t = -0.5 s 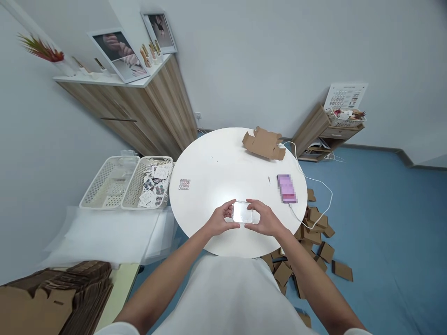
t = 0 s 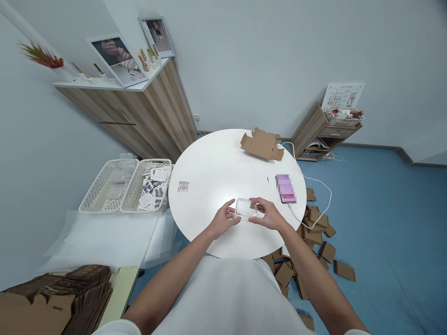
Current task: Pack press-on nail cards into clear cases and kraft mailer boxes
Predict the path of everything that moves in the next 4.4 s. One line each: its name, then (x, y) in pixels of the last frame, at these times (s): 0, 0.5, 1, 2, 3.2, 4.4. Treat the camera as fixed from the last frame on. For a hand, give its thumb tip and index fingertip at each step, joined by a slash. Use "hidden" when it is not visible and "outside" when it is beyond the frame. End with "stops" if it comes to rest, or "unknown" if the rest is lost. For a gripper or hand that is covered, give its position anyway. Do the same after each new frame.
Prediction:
clear hinged plastic case: (246, 207) (240, 208) (237, 214) (238, 209) stops
press-on nail card: (183, 186) (183, 186) (183, 186) (183, 186) (184, 187) (224, 222)
left hand: (240, 220)/(237, 202) (234, 228)/(233, 216) (233, 227)/(229, 216) (231, 225)/(231, 214) (181, 194)/(182, 182) (217, 230)/(222, 214)
right hand: (252, 221)/(251, 207) (249, 201)/(244, 202) (245, 227)/(246, 217) (245, 227)/(243, 216) (187, 193)/(191, 184) (229, 232)/(233, 216)

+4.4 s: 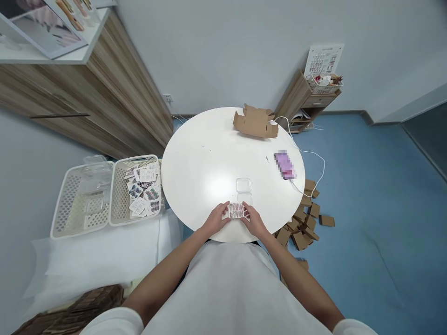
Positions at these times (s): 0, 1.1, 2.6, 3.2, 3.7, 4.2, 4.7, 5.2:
clear hinged plastic case: (244, 192) (244, 192) (252, 205) (256, 203) (252, 203) (238, 206) (199, 200) (183, 191)
press-on nail card: (236, 210) (245, 199) (254, 209) (258, 205) (254, 204) (239, 206) (197, 201) hidden
left hand: (230, 219)/(231, 203) (240, 209)/(237, 194) (246, 209)/(244, 203) (249, 206)/(248, 202) (251, 210)/(248, 211) (236, 215)/(231, 206) (193, 208)/(191, 202) (182, 199)/(176, 192)
right hand: (243, 219)/(242, 202) (251, 208)/(250, 195) (263, 199)/(257, 195) (265, 208)/(264, 199) (260, 207)/(260, 198) (246, 211)/(246, 202) (205, 209)/(207, 196) (187, 201)/(190, 187)

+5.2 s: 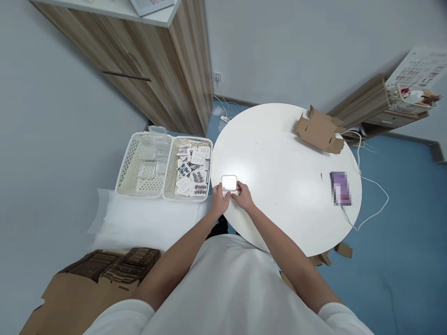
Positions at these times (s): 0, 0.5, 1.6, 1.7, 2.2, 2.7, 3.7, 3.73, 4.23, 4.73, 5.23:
white foam wrapping sheet: (152, 221) (152, 221) (150, 227) (148, 228) (144, 234) (147, 232) (153, 228) (156, 226) (233, 216) (274, 202) (279, 191)
left hand: (228, 192)/(222, 183) (221, 225)/(219, 216) (179, 248)/(165, 246) (177, 248)/(165, 247) (174, 254)/(166, 250) (172, 253)/(171, 247) (167, 251)/(168, 243) (167, 250)/(171, 240) (219, 228)/(220, 225) (266, 207)/(264, 204) (273, 223)/(274, 210)
right hand: (232, 195)/(236, 181) (229, 217)/(226, 206) (183, 224)/(190, 211) (185, 227)/(190, 219) (179, 234)/(179, 232) (176, 225)/(181, 222) (175, 227)/(178, 220) (177, 227)/(180, 220) (269, 234)/(270, 227) (298, 234)/(295, 228) (290, 223)/(290, 210)

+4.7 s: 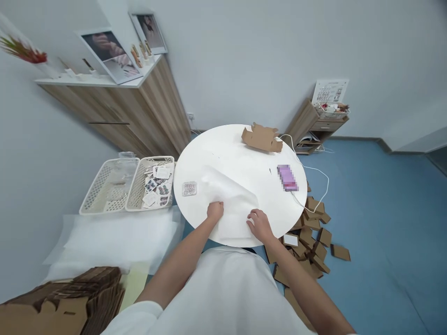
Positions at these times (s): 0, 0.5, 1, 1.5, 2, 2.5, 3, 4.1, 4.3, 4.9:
clear hinged plastic case: (189, 189) (189, 189) (189, 189) (190, 190) (228, 200) (242, 206) (243, 207) (240, 221) hidden hidden
press-on nail card: (189, 189) (189, 189) (189, 189) (190, 190) (228, 201) (242, 207) (243, 208) hidden hidden hidden
white foam wrapping sheet: (232, 200) (238, 191) (241, 191) (241, 191) (241, 191) (241, 191) (240, 194) (240, 197) (240, 197) (236, 207)
left hand: (222, 203)/(222, 202) (231, 218)/(231, 206) (207, 206)/(198, 197) (184, 200)/(184, 192) (219, 210)/(222, 200) (236, 217)/(237, 207) (239, 233)/(239, 223) (226, 219)/(227, 212) (229, 224)/(236, 223) (232, 237)/(233, 232)
right hand: (250, 221)/(248, 217) (249, 216)/(248, 205) (231, 206)/(230, 198) (196, 199)/(195, 189) (235, 211)/(234, 201) (252, 217)/(249, 207) (249, 224)/(247, 227) (253, 223)/(252, 221) (248, 229)/(242, 225) (242, 237)/(241, 233)

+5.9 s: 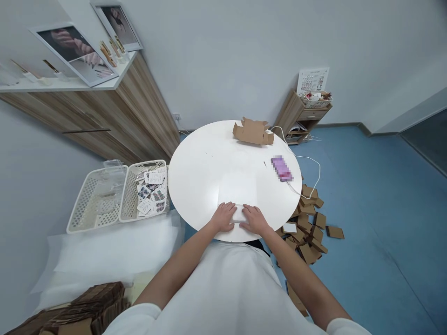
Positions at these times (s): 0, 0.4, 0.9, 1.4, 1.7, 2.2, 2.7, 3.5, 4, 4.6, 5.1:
white foam wrapping sheet: (237, 199) (236, 208) (236, 204) (236, 203) (234, 204) (235, 204) (232, 201) (233, 204) stops
left hand: (233, 224)/(239, 210) (232, 234)/(236, 223) (222, 211)/(222, 211) (233, 224)/(238, 213) (232, 225)/(237, 213) (234, 225)/(239, 212) (239, 228)/(242, 212) (226, 211)/(213, 209) (236, 213)/(235, 215) (235, 218)/(237, 211) (237, 219)/(237, 205)
right hand: (243, 222)/(242, 213) (245, 234)/(242, 224) (249, 206)/(249, 203) (251, 214)/(260, 203) (248, 210)/(251, 204) (252, 208)/(252, 207) (244, 213)/(242, 207) (243, 218)/(242, 206) (241, 219)/(240, 208) (242, 212)/(241, 208) (243, 223)/(235, 207)

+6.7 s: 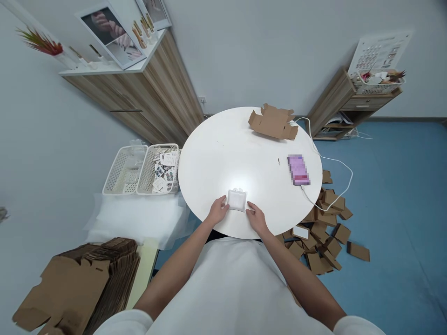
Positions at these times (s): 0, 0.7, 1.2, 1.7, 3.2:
white foam wrapping sheet: (237, 199) (193, 169) (176, 156) (176, 157) (146, 188)
left hand: (228, 206)/(226, 197) (200, 192)/(198, 179) (188, 180)/(185, 167) (189, 179)/(184, 167) (101, 297)/(98, 294)
right hand: (248, 211)/(248, 202) (206, 186)/(209, 178) (190, 174)/(196, 164) (189, 175)/(196, 164) (99, 268)/(98, 260)

